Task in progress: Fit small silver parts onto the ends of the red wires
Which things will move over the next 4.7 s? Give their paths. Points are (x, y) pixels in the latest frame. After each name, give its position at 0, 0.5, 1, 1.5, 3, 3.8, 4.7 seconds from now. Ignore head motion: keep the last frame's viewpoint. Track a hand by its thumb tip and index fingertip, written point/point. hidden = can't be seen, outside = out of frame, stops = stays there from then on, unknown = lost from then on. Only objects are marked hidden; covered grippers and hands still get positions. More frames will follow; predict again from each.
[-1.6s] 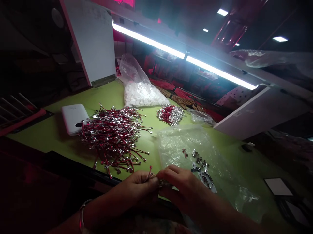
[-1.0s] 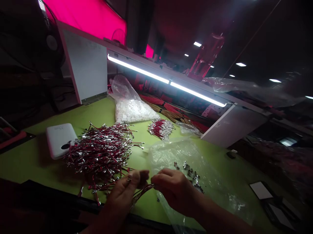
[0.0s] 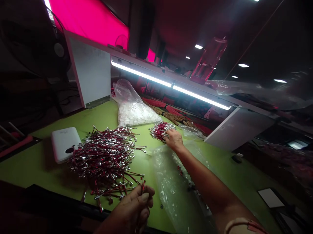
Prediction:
few red wires with silver ends: (142, 194) (152, 210) (157, 204) (155, 203) (156, 205) (158, 213) (160, 205)
left hand: (151, 191)/(152, 193) (165, 210)/(166, 205) (169, 204)/(169, 204) (168, 202)/(165, 212) (164, 198)/(160, 208) (167, 210)/(159, 224) (162, 197)/(161, 212)
right hand: (164, 135)/(165, 132) (188, 169)/(187, 169) (185, 170)/(181, 173) (180, 178)/(182, 184) (187, 171)/(183, 174) (167, 202)/(169, 205) (179, 172)/(176, 173)

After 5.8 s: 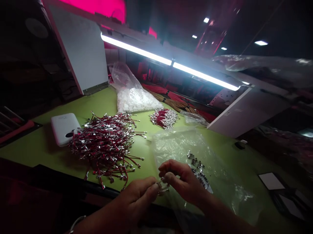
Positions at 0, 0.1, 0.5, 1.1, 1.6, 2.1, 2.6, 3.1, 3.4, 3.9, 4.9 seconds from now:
few red wires with silver ends: (161, 187) (158, 173) (161, 118) (166, 113) hidden hidden hidden hidden hidden hidden hidden
handful of red wires with silver ends: hidden hidden hidden hidden hidden hidden hidden hidden hidden (127, 114) (115, 107)
left hand: (161, 188)/(160, 204) (157, 178)/(155, 185) (159, 123)/(157, 126) (166, 117)/(166, 114) (129, 119)/(130, 120) unknown
right hand: (162, 177)/(161, 174) (166, 181)/(163, 164) (173, 203)/(164, 177) (169, 186)/(164, 175) (170, 201)/(164, 177) (169, 193)/(164, 178) (169, 192)/(163, 178) (168, 189)/(163, 178) stops

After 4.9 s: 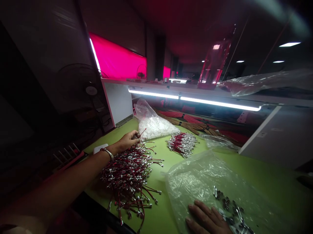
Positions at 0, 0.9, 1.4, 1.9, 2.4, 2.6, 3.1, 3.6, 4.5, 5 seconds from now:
handful of red wires with silver ends: (137, 136) (134, 131) (132, 126) (125, 131) (141, 165) (154, 208) outside outside outside outside
left hand: (142, 140)/(143, 138) (138, 127)/(139, 126) (135, 122)/(137, 121) (127, 124)/(130, 123) (145, 158)/(143, 159) (163, 200)/(162, 198) outside outside outside outside
right hand: outside/(186, 220) outside/(186, 220) outside/(186, 219) outside/(188, 219) outside/(200, 207) outside/(191, 203) outside/(187, 233) outside (201, 227)/(200, 225) outside/(202, 233)

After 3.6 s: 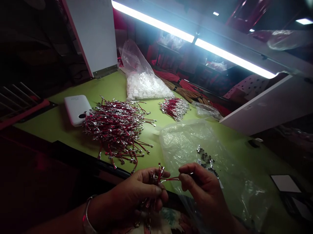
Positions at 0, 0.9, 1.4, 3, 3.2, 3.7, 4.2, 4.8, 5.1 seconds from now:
handful of red wires with silver ends: (156, 187) (157, 188) (159, 186) (163, 185) (160, 189) (159, 187) (162, 188) (158, 192) (153, 195)
left hand: (164, 194)/(170, 178) (168, 198)/(169, 193) (168, 195)/(171, 185) (176, 199)/(175, 192) (172, 208)/(176, 200) (169, 197)/(175, 187) (168, 187)/(173, 181) (171, 205)/(175, 204) (173, 210)/(178, 199)
right hand: (180, 175)/(180, 173) (190, 168)/(188, 168) (192, 176)/(192, 172) (175, 174)/(175, 161) (164, 181)/(159, 178) (158, 232)/outside unknown

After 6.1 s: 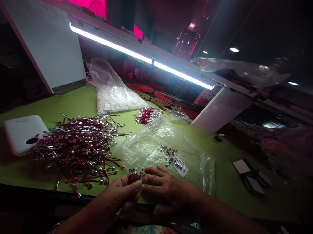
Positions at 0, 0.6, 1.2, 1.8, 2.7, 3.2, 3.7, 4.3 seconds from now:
handful of red wires with silver ends: (134, 181) (143, 171) (143, 175) (144, 181) (144, 176) (144, 181) (141, 177) (140, 178)
left hand: (144, 180)/(141, 186) (153, 171)/(147, 177) (154, 175)/(150, 183) (155, 184)/(153, 189) (152, 174)/(152, 183) (153, 181)/(153, 193) (151, 178)/(148, 185) (148, 175)/(146, 182)
right hand: (153, 220)/(139, 189) (175, 161)/(170, 164) (159, 168)/(162, 174) (159, 181)/(160, 189) (162, 161)/(161, 162) (155, 174)/(159, 176) (157, 177)/(158, 181) (168, 155)/(164, 155)

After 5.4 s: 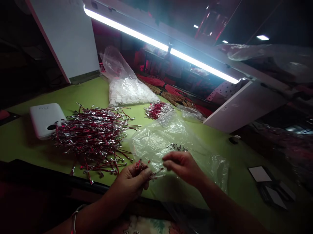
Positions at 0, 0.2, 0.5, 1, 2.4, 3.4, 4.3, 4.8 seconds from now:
handful of red wires with silver ends: (145, 171) (148, 173) (147, 175) (148, 180) (152, 180) (147, 173) (149, 190) (144, 174)
left hand: (155, 171)/(150, 177) (156, 171)/(151, 181) (155, 170)/(149, 183) (156, 176)/(152, 192) (155, 180)/(154, 191) (152, 171)/(147, 179) (154, 183)/(144, 198) (148, 170)/(144, 178)
right hand: (165, 161)/(163, 163) (173, 148)/(168, 150) (165, 148)/(162, 149) (157, 165)/(161, 171) (154, 167)/(156, 170) (180, 151)/(177, 153) (154, 174)/(157, 178) (166, 161)/(165, 160)

